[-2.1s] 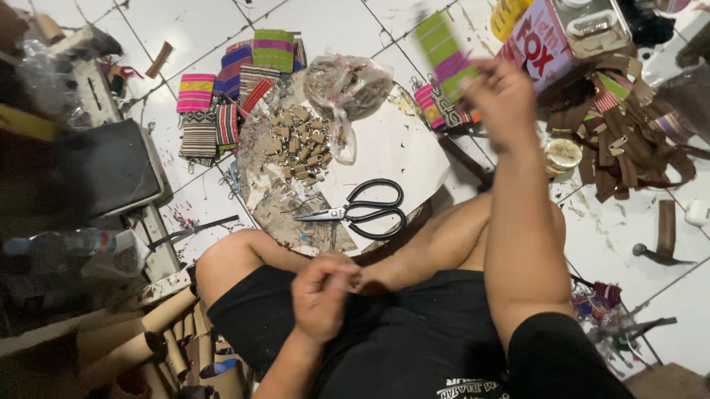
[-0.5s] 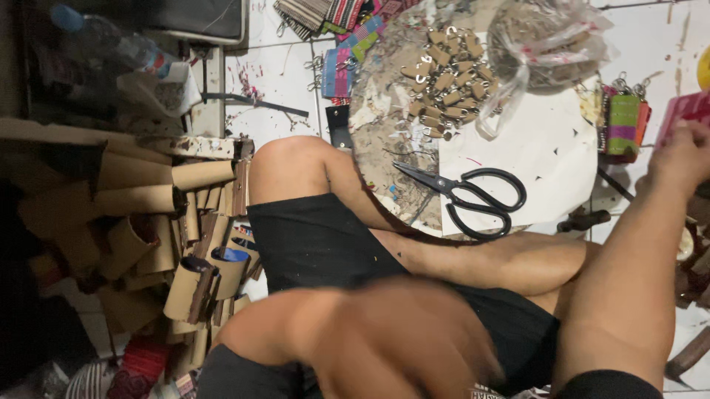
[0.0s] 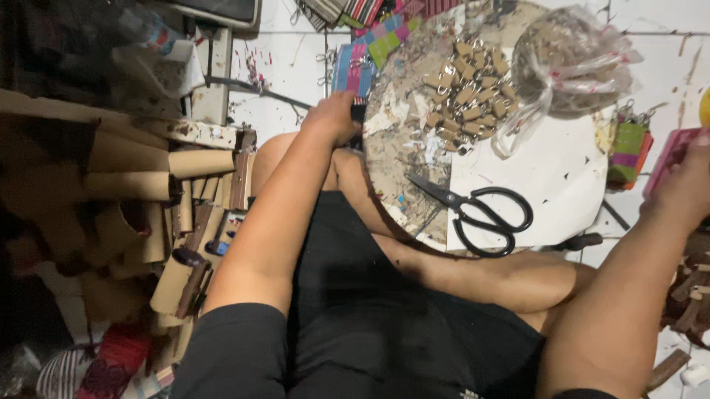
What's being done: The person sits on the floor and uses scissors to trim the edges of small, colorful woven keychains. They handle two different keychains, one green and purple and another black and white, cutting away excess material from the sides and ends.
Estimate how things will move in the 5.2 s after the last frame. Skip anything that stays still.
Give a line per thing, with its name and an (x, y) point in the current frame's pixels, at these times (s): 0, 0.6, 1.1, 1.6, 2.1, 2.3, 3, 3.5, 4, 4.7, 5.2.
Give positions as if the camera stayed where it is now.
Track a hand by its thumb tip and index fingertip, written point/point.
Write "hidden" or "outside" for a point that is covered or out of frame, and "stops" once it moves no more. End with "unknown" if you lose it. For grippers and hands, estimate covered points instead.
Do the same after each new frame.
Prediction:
black and white woven keychain: (357, 114) (287, 41) (370, 100) (436, 143) (400, 175) (414, 187) (433, 195) (432, 203) (434, 205) (355, 162) (345, 161)
black scissors: (466, 206) (466, 206) (466, 206) (466, 206) (466, 206) (466, 206) (466, 206) (466, 206) (466, 206) (472, 203) (485, 184)
pink Fox glue tin: (682, 161) outside stops
left hand: (353, 125)/(351, 99) (287, 77)/(278, 78) (377, 181)/(361, 145) (424, 211)/(433, 157) (442, 239)/(446, 225) (446, 237)/(456, 237) (513, 264)/(490, 215) (499, 253)/(491, 237) (508, 261)/(499, 243) (361, 213)/(350, 179) (340, 220)/(330, 190)
right hand: (702, 139)/(694, 136) (497, 240)/(510, 218) (469, 223)/(478, 183) (517, 217)/(519, 190) (565, 231)/(533, 199) (509, 249)/(501, 213) (505, 268)/(511, 251) (506, 264)/(506, 241) (504, 269)/(503, 246) (511, 244)/(518, 220) (509, 229)/(519, 210)

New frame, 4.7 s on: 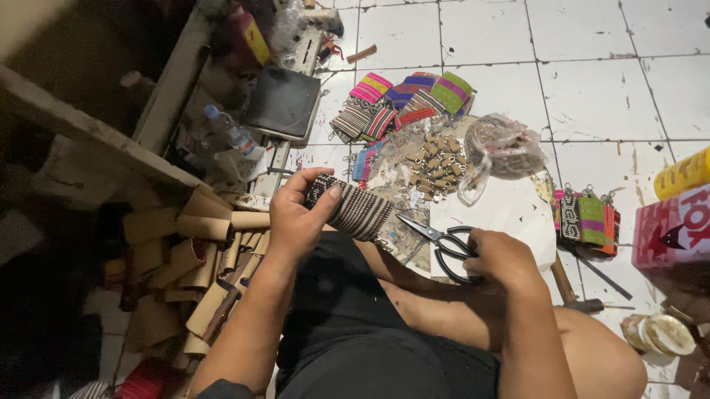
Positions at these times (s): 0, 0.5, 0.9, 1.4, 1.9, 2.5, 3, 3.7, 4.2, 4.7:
black and white woven keychain: (353, 208) (339, 207) (352, 215) (383, 284) (381, 268) (379, 268) (370, 252) (377, 231) (372, 237) (375, 241)
black scissors: (440, 239) (447, 223) (448, 210) (417, 256) (417, 261) (414, 261) (411, 265) (426, 228) (422, 232) (420, 231)
left hand: (336, 190)/(331, 172) (323, 188)/(319, 172) (341, 200)/(335, 178) (390, 271)/(398, 248) (387, 252)/(391, 232) (387, 255)/(394, 237) (367, 230)/(372, 209) (355, 213)/(352, 191) (360, 216)/(356, 193) (367, 219)/(363, 213)
right hand: (471, 267)/(475, 250) (466, 253)/(474, 240) (458, 244)/(465, 218) (410, 284)/(412, 278) (424, 291)/(419, 293) (427, 294)/(407, 303) (427, 294)/(416, 303) (441, 240)/(449, 224) (436, 241)/(445, 223) (428, 245)/(439, 228)

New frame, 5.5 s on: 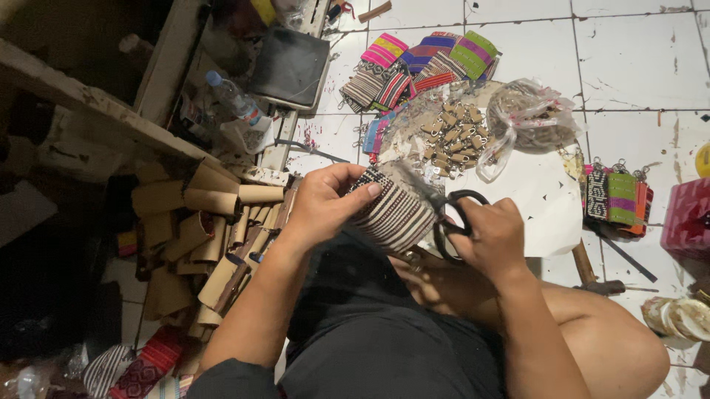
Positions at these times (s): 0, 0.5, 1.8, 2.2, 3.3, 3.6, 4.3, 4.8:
black and white woven keychain: (390, 212) (432, 228) (424, 244) (434, 217) (316, 167) (324, 173) (337, 172) (342, 174)
black scissors: (437, 202) (515, 187) (502, 191) (518, 183) (436, 209) (433, 205) (432, 205) (468, 192)
left hand: (375, 191)/(372, 181) (377, 189)/(394, 160) (395, 213)/(413, 208) (388, 212)/(358, 153) (285, 193)/(327, 124) (298, 206)/(332, 131) (316, 196)/(350, 134) (319, 197)/(355, 138)
right hand: (443, 222)/(457, 206) (463, 236)/(472, 209) (459, 245)/(464, 218) (467, 226)/(475, 205) (441, 223)/(456, 213) (439, 222)/(456, 211) (440, 220)/(456, 215) (450, 210)/(465, 199)

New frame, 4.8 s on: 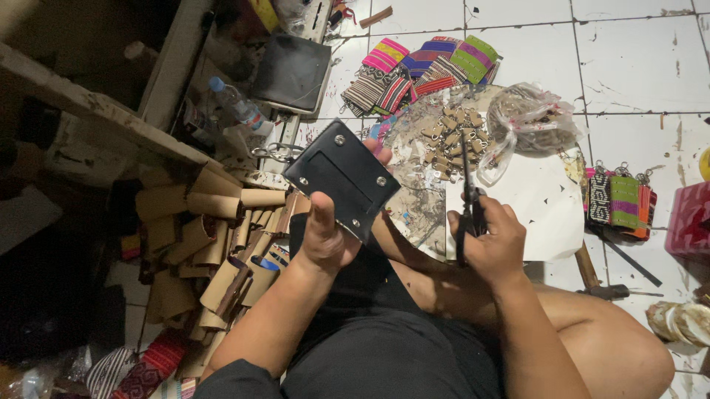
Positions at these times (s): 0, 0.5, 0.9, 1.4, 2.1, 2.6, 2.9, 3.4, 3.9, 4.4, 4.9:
black and white woven keychain: (342, 180) (374, 199) (373, 198) (391, 218) (356, 186) (377, 203) (379, 214) (378, 220) (374, 220) (371, 220) (363, 221)
black scissors: (468, 196) (496, 195) (473, 198) (430, 233) (438, 212) (431, 217) (425, 228) (421, 237) (425, 240) (433, 244) (442, 246)
left hand: (318, 202)/(354, 143) (376, 234)/(397, 162) (364, 248)/(397, 163) (390, 282)/(410, 233) (342, 164)/(375, 160) (377, 184)/(377, 162) (375, 187)/(378, 173) (389, 194)/(390, 187) (389, 198)/(391, 190) (386, 204)/(389, 191) (384, 211)/(384, 193)
right hand: (450, 214)/(466, 203) (464, 213)/(472, 202) (469, 240)/(438, 225) (463, 245)/(417, 269) (452, 253)/(412, 217) (432, 261)/(410, 234) (431, 280)/(411, 256) (423, 286)/(425, 268) (422, 284)/(430, 266) (427, 289)/(435, 265) (436, 288)/(454, 266)

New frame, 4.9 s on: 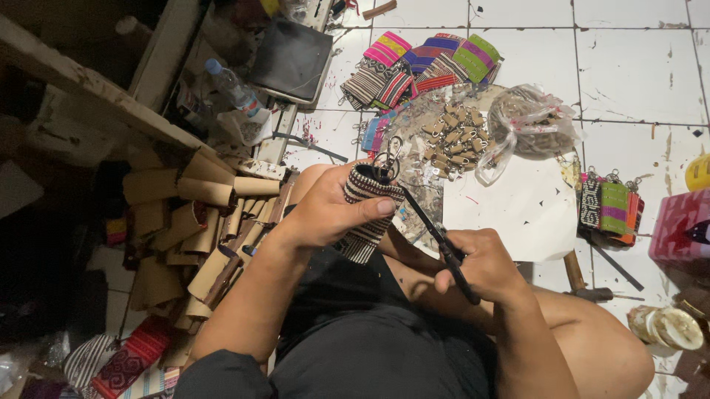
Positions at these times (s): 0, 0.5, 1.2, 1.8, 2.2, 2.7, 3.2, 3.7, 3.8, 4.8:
black and white woven keychain: (368, 215) (362, 204) (405, 206) (411, 207) (409, 213) (413, 191) (441, 200) (408, 273) (391, 270) (356, 228)
black scissors: (443, 244) (453, 225) (468, 221) (476, 211) (474, 208) (492, 203) (505, 195) (444, 230) (427, 235) (432, 244)
left hand: (390, 205)/(391, 187) (361, 181)/(385, 162) (351, 167)/(430, 172) (347, 159)/(428, 161) (364, 185)/(432, 164) (397, 199)/(403, 161) (445, 267)/(450, 212) (426, 224)/(437, 210) (424, 222)/(430, 222) (360, 152)/(363, 152)
right hand: (435, 285)/(453, 264) (440, 272)/(459, 256) (424, 237)/(435, 248) (424, 234)/(433, 247) (423, 236)/(429, 241) (449, 209)/(455, 214) (436, 205)/(453, 218) (430, 265)/(423, 272) (441, 262)/(417, 272) (439, 268)/(433, 277)

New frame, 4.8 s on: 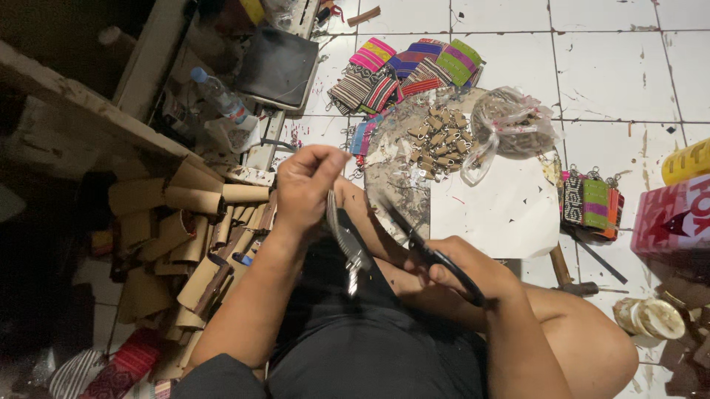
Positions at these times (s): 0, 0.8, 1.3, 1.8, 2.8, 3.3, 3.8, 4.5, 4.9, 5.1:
black and white woven keychain: (344, 231) (392, 212) (382, 220) (382, 223) (371, 227) (362, 224) (356, 225) (352, 227) (410, 254) (412, 235)
black scissors: (418, 244) (455, 226) (435, 221) (418, 236) (416, 235) (419, 239) (422, 247) (426, 248) (472, 222) (475, 220)
left hand: (346, 155)/(348, 155) (395, 194)/(394, 174) (388, 200)/(387, 187) (389, 196)/(388, 186) (384, 200)/(382, 187) (375, 205)/(374, 177) (371, 213)/(379, 140) (368, 216)/(385, 138) (400, 249)/(431, 189) (408, 223)/(424, 176)
right hand: (425, 267)/(421, 277) (412, 234)/(419, 239) (412, 235)/(415, 210) (389, 251)/(396, 255) (403, 262)/(417, 263) (401, 260)/(420, 266) (409, 262)/(431, 267) (420, 266)/(441, 271) (429, 251)/(428, 237) (432, 238)/(435, 224)

